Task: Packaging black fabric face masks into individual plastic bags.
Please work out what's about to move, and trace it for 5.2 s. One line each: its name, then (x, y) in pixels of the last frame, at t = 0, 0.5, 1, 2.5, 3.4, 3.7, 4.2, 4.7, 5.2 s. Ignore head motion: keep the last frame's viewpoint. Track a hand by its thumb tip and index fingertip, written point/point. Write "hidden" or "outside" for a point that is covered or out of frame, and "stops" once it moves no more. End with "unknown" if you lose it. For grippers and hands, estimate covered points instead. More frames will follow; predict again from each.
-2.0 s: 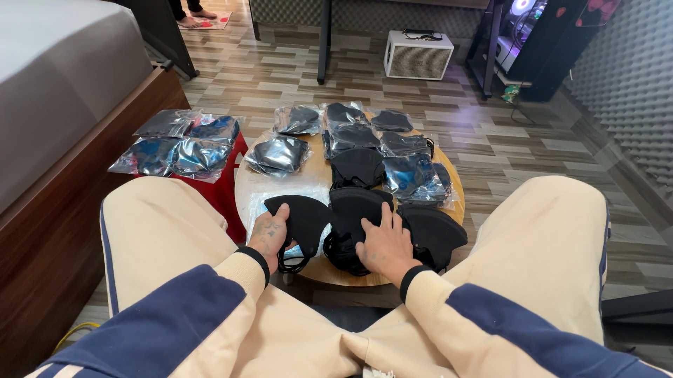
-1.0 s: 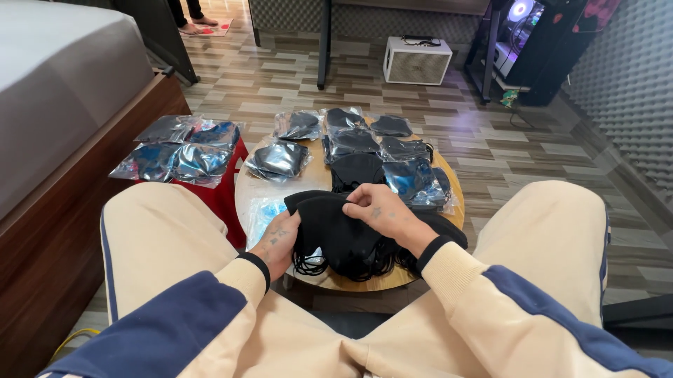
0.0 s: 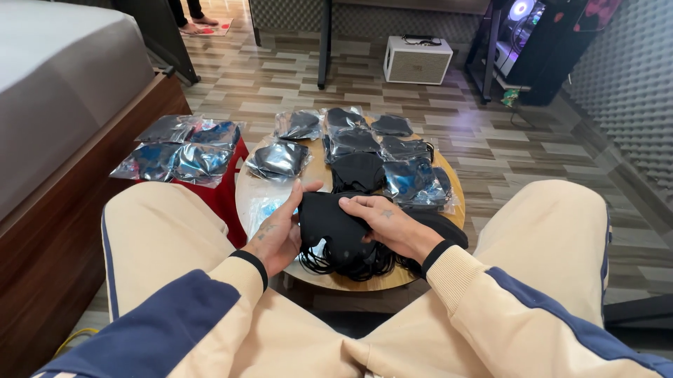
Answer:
stack of black face masks: (329, 220) (319, 222) (305, 222) (332, 221) (298, 221) stops
black fabric face mask: hidden hidden (359, 220) (334, 221) hidden hidden hidden hidden hidden
black fabric face mask: hidden hidden hidden hidden (353, 216) (353, 216) (353, 215) (368, 209) (361, 215)
left hand: (296, 181)/(319, 181) (305, 201)/(304, 209) (290, 201)/(278, 209) (296, 181)/(318, 185) (281, 202)/(275, 213) (286, 198)/(275, 210) stops
right hand: (343, 198)/(341, 218) (345, 198)/(351, 209) (379, 223)/(388, 211) (348, 198)/(348, 212) (366, 228)/(368, 223) (363, 238)/(368, 224) (368, 225)/(377, 214) (394, 199)/(392, 192) (382, 204)/(382, 199)

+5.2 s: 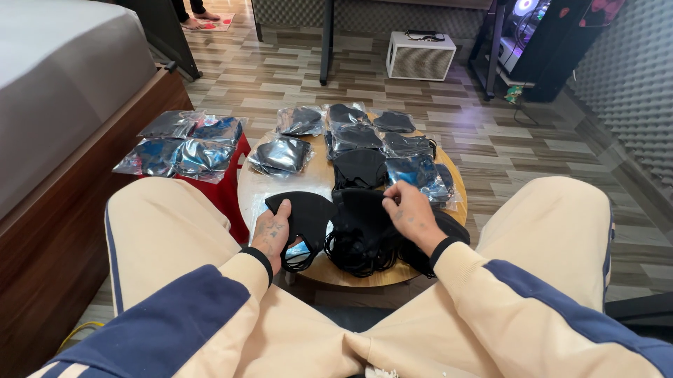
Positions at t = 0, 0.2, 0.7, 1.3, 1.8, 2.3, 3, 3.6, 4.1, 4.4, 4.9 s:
stack of black face masks: (304, 216) (303, 215) (311, 214) (330, 220) (335, 219) (310, 224) (309, 222) (307, 215) (323, 222) (334, 222) (335, 218)
black fabric face mask: (364, 213) (369, 209) (334, 218) (334, 219) hidden hidden hidden hidden hidden hidden hidden
black fabric face mask: hidden hidden hidden hidden hidden (358, 216) (360, 216) (334, 220) (332, 220) (336, 221) hidden
left hand: (287, 195)/(281, 207) (285, 197)/(281, 207) (314, 198)/(312, 205) (311, 190)/(322, 206) (301, 181)/(320, 181) (296, 205)/(292, 213) (296, 204)/(287, 210) (312, 200)/(308, 206) (295, 176)/(328, 197) (312, 190)/(323, 204) (298, 180)/(322, 180)
right hand: (384, 202)/(385, 197) (395, 192)/(391, 189) (347, 202)/(349, 198) (348, 201)/(351, 205) (355, 200)/(344, 211) (370, 213)/(373, 215) (383, 218)/(388, 203) (359, 209)/(358, 204) (355, 205)/(358, 204) (353, 202)/(350, 213) (355, 196)/(347, 205)

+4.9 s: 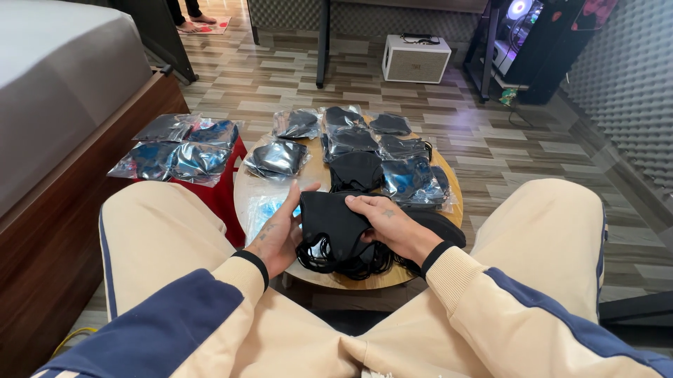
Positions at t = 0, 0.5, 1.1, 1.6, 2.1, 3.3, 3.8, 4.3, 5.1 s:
stack of black face masks: (330, 220) (303, 226) (305, 224) (306, 225) (306, 225) (305, 218) (321, 223) (331, 222) (311, 227)
black fabric face mask: hidden (353, 218) (353, 218) (353, 218) (355, 218) (331, 223) (330, 221) hidden hidden
left hand: (293, 183)/(317, 183) (295, 202)/(279, 216) (297, 201)/(277, 213) (292, 205)/(280, 213) (292, 205)/(283, 212) (314, 208)/(306, 211) (301, 176)/(322, 198) (295, 183)/(314, 181) (295, 211)/(292, 218)
right hand: (350, 198)/(342, 207) (364, 221)/(368, 222) (368, 231)/(373, 224) (360, 239)/(370, 226) (360, 239)/(369, 225) (349, 207)/(347, 202) (350, 205)/(354, 205) (352, 202)/(347, 216) (359, 218)/(363, 221)

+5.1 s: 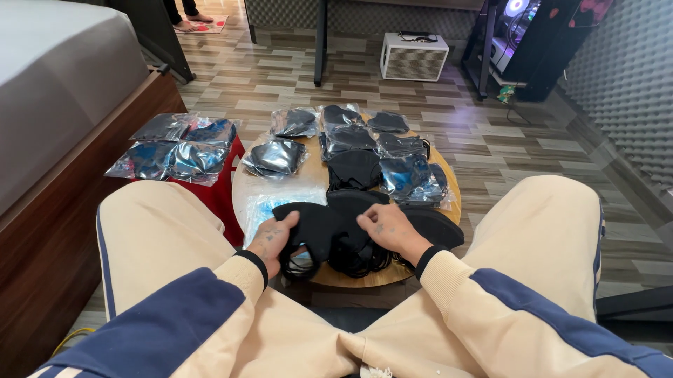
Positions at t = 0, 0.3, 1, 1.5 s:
stack of black face masks: (310, 226) (308, 223) (300, 216) (302, 217)
black fabric face mask: (354, 215) (354, 215) (368, 212) (326, 218)
left hand: (295, 210)/(291, 217) (293, 207)/(286, 212) (285, 202)/(273, 208) (310, 210)/(313, 207)
right hand: (358, 217)/(363, 220) (370, 227)/(375, 227) (399, 198)/(398, 190) (349, 207)/(354, 211)

